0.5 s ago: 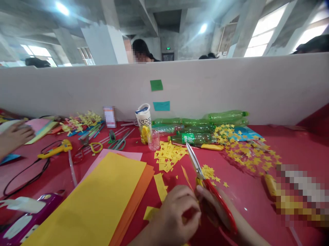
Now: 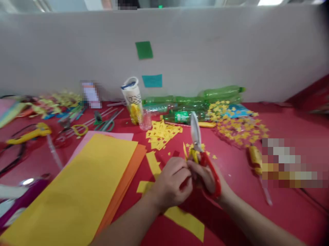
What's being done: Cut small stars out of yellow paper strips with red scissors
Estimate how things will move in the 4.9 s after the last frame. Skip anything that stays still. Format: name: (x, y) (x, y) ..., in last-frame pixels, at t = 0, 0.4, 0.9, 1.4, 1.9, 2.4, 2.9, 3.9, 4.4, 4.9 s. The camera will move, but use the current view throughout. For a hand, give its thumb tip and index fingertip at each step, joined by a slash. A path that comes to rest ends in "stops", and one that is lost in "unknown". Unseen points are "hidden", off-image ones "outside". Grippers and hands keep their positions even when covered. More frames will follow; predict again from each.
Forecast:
red-handled scissors: (199, 152) (198, 158) (208, 152) (212, 157) (219, 154) (204, 160) (189, 175) stops
short yellow paper strip: (186, 153) (180, 157) (190, 158) (191, 160) (201, 151) (188, 158) (159, 135) (160, 139) stops
left hand: (190, 183)/(195, 186) (176, 169)/(177, 175) (183, 183)/(183, 184) (187, 173)/(180, 178) (159, 146)/(154, 138) (185, 167)/(183, 177) (158, 149)/(161, 155) (162, 153)/(164, 162) stops
right hand: (187, 164)/(194, 176) (186, 165)/(189, 172) (193, 159)/(200, 174) (194, 162)/(198, 174) (200, 157)/(206, 169) (190, 164)/(194, 174) (183, 190)/(194, 189) (184, 187)/(196, 194) stops

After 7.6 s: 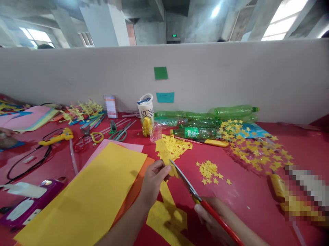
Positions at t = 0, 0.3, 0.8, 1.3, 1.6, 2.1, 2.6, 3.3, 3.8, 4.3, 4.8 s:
short yellow paper strip: (166, 154) (166, 153) (166, 154) (168, 153) (170, 151) (176, 154) (180, 162) (182, 165) (182, 167) (182, 169) (181, 158)
left hand: (170, 166)/(171, 171) (170, 165)/(172, 172) (168, 164)/(168, 170) (167, 162)/(162, 171) (167, 162)/(165, 169) (166, 160)/(168, 165) (167, 162)/(168, 169) (167, 163)/(168, 169) (168, 164)/(167, 169) (168, 164)/(166, 169) (170, 165)/(169, 172)
right hand: (192, 201)/(204, 220) (191, 202)/(205, 216) (189, 200)/(201, 219) (195, 201)/(207, 220) (192, 199)/(206, 218) (192, 202)/(208, 215) (197, 208)/(210, 221) (198, 206)/(210, 223) (197, 204)/(209, 222) (198, 204)/(211, 224) (197, 204)/(210, 220)

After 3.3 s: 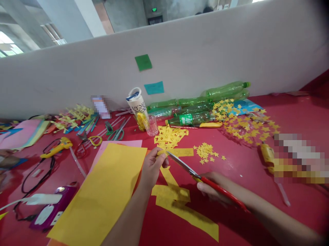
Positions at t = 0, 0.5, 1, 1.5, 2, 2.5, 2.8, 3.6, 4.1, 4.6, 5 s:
short yellow paper strip: (178, 152) (178, 155) (179, 156) (177, 146) (172, 143) (172, 143) (173, 142) (174, 153) (171, 156) stops

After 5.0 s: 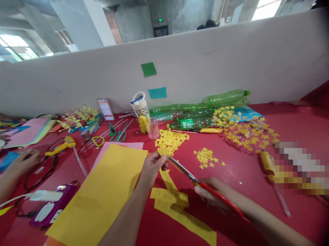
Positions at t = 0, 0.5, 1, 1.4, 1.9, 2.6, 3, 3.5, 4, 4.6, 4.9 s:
short yellow paper strip: (172, 161) (171, 161) (171, 163) (171, 163) (171, 163) (180, 159) (180, 159) (178, 158) (169, 158) (172, 161) (171, 158)
right hand: (193, 188)/(207, 199) (192, 186)/(206, 199) (193, 186)/(208, 199) (192, 188)/(207, 200) (192, 189)/(204, 200) (190, 189)/(200, 203) (191, 186)/(199, 203) (193, 184)/(201, 200) stops

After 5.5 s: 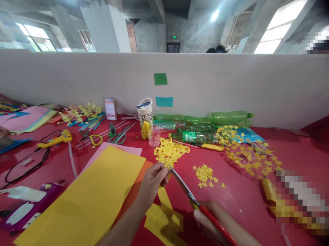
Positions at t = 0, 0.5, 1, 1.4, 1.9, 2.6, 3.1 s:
short yellow paper strip: (169, 169) (169, 168) (170, 169) (169, 169) (169, 169) (168, 171) (169, 176)
left hand: (168, 168)/(167, 176) (168, 168)/(167, 177) (168, 170)/(167, 177) (168, 170)/(166, 177) (167, 170)/(164, 177) (166, 170)/(164, 180) (168, 172)/(165, 183)
right hand: (193, 209)/(204, 224) (194, 208)/(204, 225) (195, 208)/(209, 225) (194, 208)/(208, 225) (194, 208)/(207, 224) (193, 211)/(200, 227) (195, 215)/(196, 224)

